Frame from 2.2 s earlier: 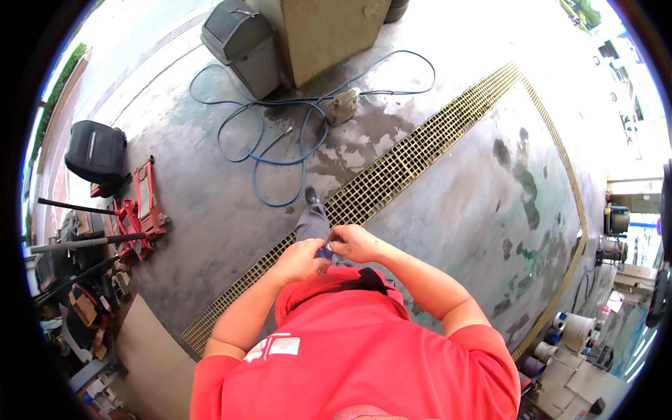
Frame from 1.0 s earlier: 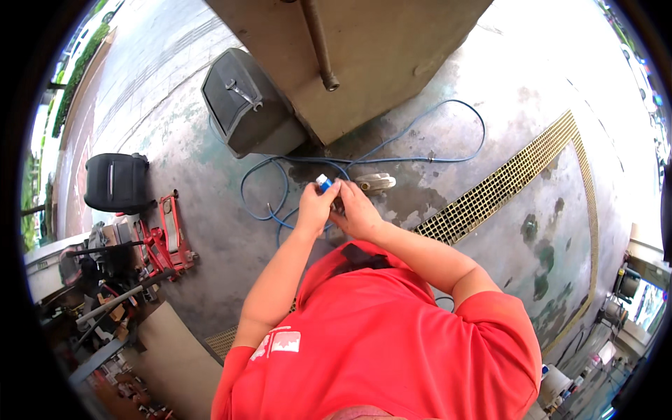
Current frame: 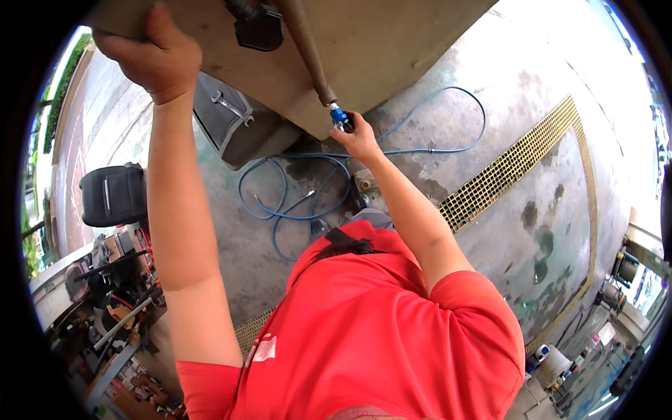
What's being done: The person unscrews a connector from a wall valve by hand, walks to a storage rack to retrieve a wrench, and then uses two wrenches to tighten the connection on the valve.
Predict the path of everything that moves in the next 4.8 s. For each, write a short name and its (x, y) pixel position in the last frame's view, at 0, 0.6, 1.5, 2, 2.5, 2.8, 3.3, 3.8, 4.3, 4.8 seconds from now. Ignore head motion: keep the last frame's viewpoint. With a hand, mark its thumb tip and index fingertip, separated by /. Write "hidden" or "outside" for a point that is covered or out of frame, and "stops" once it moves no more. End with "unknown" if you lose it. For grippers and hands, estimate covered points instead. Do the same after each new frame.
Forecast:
left hand: (166, 1)/(101, 23) (147, 16)/(96, 28) (161, 7)/(97, 26) (170, 4)/(98, 27) (156, 12)/(95, 28) (149, 14)/(96, 24) unknown
right hand: (332, 132)/(345, 114) (331, 127)/(339, 115) (328, 131)/(341, 113) (323, 136)/(344, 109) (344, 120)/(339, 113) (338, 119)/(346, 112) (345, 112)/(333, 117) (327, 122)/(344, 111) (337, 114)/(343, 118) (321, 128)/(340, 107)

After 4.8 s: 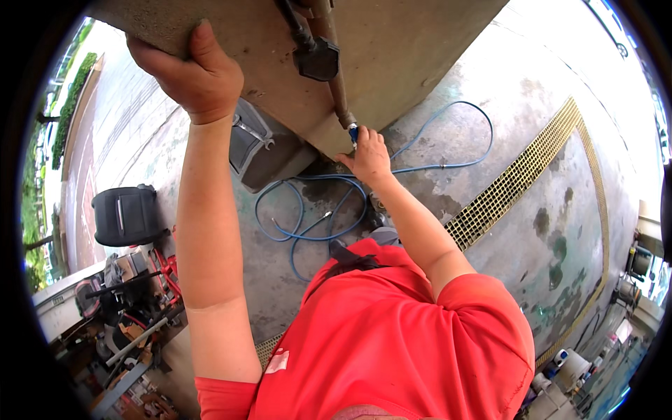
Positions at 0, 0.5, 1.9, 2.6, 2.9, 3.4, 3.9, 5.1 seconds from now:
right hand: (343, 150)/(361, 129) (361, 135)/(375, 126) (352, 133)/(365, 130) (355, 139)/(368, 127) (353, 149)/(358, 132) (351, 143)/(366, 132) (352, 145)/(358, 144) (357, 143)/(366, 125)

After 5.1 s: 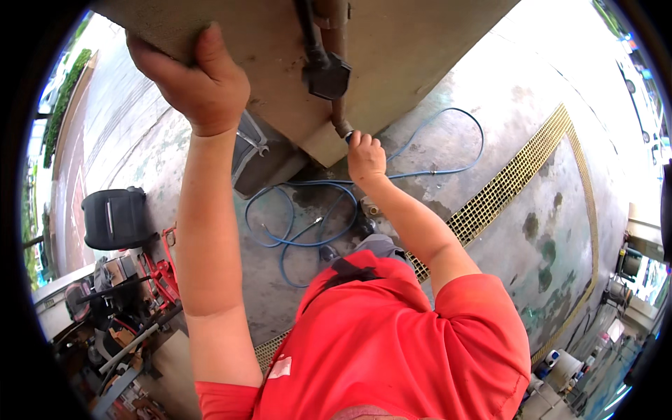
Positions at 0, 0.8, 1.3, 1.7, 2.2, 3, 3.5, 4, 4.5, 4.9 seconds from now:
steel open-end wrench: (249, 141) (249, 141) (249, 141) (249, 141) (249, 141) (249, 141) (249, 141) (249, 141) (235, 164) (355, 195)
left hand: (226, 25)/(136, 31) (225, 24)/(134, 29) (221, 21)/(129, 29) (218, 29)/(127, 37) (215, 20)/(132, 29) (213, 25)/(133, 34) (214, 35)/(135, 36) (231, 150)/(237, 157) (263, 170)/(271, 171) (363, 225)/(369, 223)
right hand: (350, 152)/(359, 135) (338, 151)/(354, 148) (341, 147)/(345, 143) (348, 154)/(355, 138) (346, 145)/(364, 132) (338, 151)/(351, 141) (346, 159)/(358, 148) (371, 169)/(395, 145) (377, 233)/(383, 216) (363, 200)/(363, 200)

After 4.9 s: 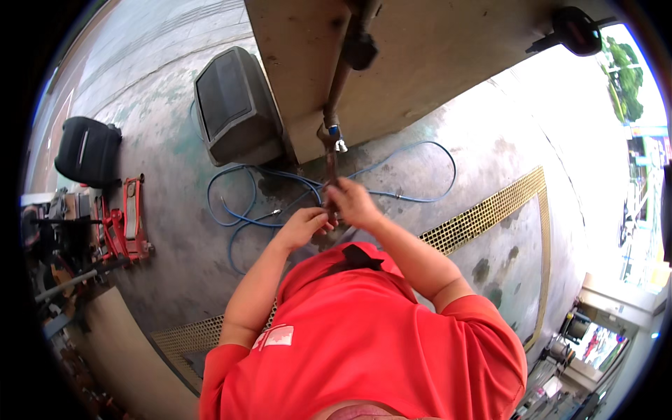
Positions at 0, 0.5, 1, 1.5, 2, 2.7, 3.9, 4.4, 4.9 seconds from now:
steel open-end wrench: (331, 173) (383, 136) (384, 127) (392, 117) (373, 121) (403, 120) hidden (364, 112) (352, 141)
left hand: (325, 214)/(331, 215) (333, 143)/(327, 137) (330, 141)/(322, 139) (332, 144)/(326, 145) (333, 148)/(326, 148) (321, 135)/(333, 132) (332, 126)/(349, 126) (330, 122)/(352, 123) (354, 129)/(354, 134)
right hand: (333, 189)/(333, 190) (381, 140)/(378, 138) (359, 140)/(356, 140) (355, 143)/(357, 142) (340, 154)/(343, 155) (388, 141)/(390, 136) (333, 124)/(329, 117) (370, 110)/(376, 106) (352, 139)/(355, 146)

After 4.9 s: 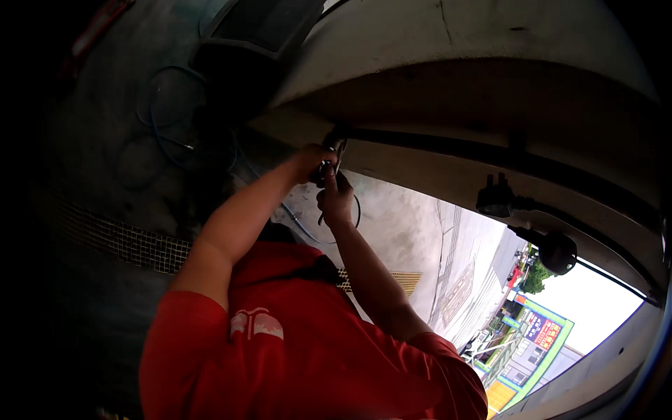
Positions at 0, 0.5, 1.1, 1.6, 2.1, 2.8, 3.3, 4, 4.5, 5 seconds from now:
blue and silver hose connector: (326, 165) (326, 148) (316, 156) (318, 153) (329, 149) (321, 157) (326, 155) (323, 155) (322, 154) (318, 160)
steel open-end wrench: (334, 178) (330, 178) (341, 184) (321, 149) (327, 178) (325, 167) (325, 166) (322, 183) (329, 172) (337, 190)
left hand: (335, 160)/(331, 163) (330, 162)/(321, 162) (298, 126)/(308, 143) (308, 132)/(328, 148) (342, 161)/(338, 160) (302, 134)/(328, 147) (314, 154)/(325, 155) (339, 166)/(328, 163) (311, 136)/(322, 146) (293, 148)/(298, 156)
right hand: (328, 170)/(322, 175) (328, 169)/(315, 182) (328, 184)/(325, 188) (312, 152)/(318, 159) (301, 170)/(305, 163) (309, 163)/(324, 162) (308, 164)/(319, 163) (300, 184)/(306, 169) (305, 163)/(308, 159) (335, 195)/(335, 195)

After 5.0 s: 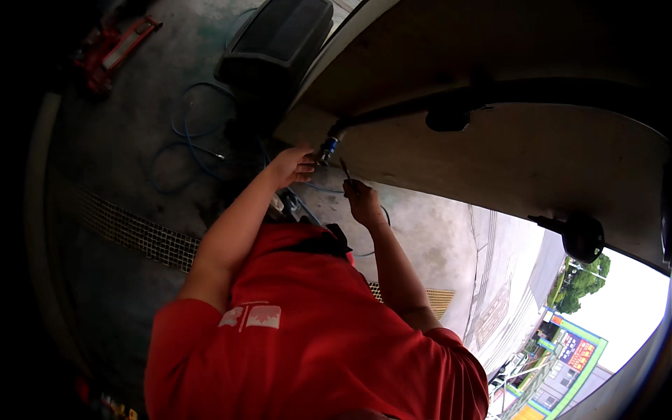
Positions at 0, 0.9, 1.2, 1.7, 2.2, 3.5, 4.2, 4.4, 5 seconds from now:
steel open-end wrench: (350, 181) (363, 252) (346, 255) (225, 218) (127, 202) hidden hidden hidden hidden
left hand: (307, 141)/(314, 152) (210, 242)/(213, 241) (193, 263)/(195, 260) (172, 337)/(179, 332) (144, 321)/(151, 319) unknown
right hand: (347, 185)/(348, 185) (355, 251)/(364, 257) (337, 248)/(341, 256) (215, 222)/(225, 219) (126, 208)/(131, 205) unknown

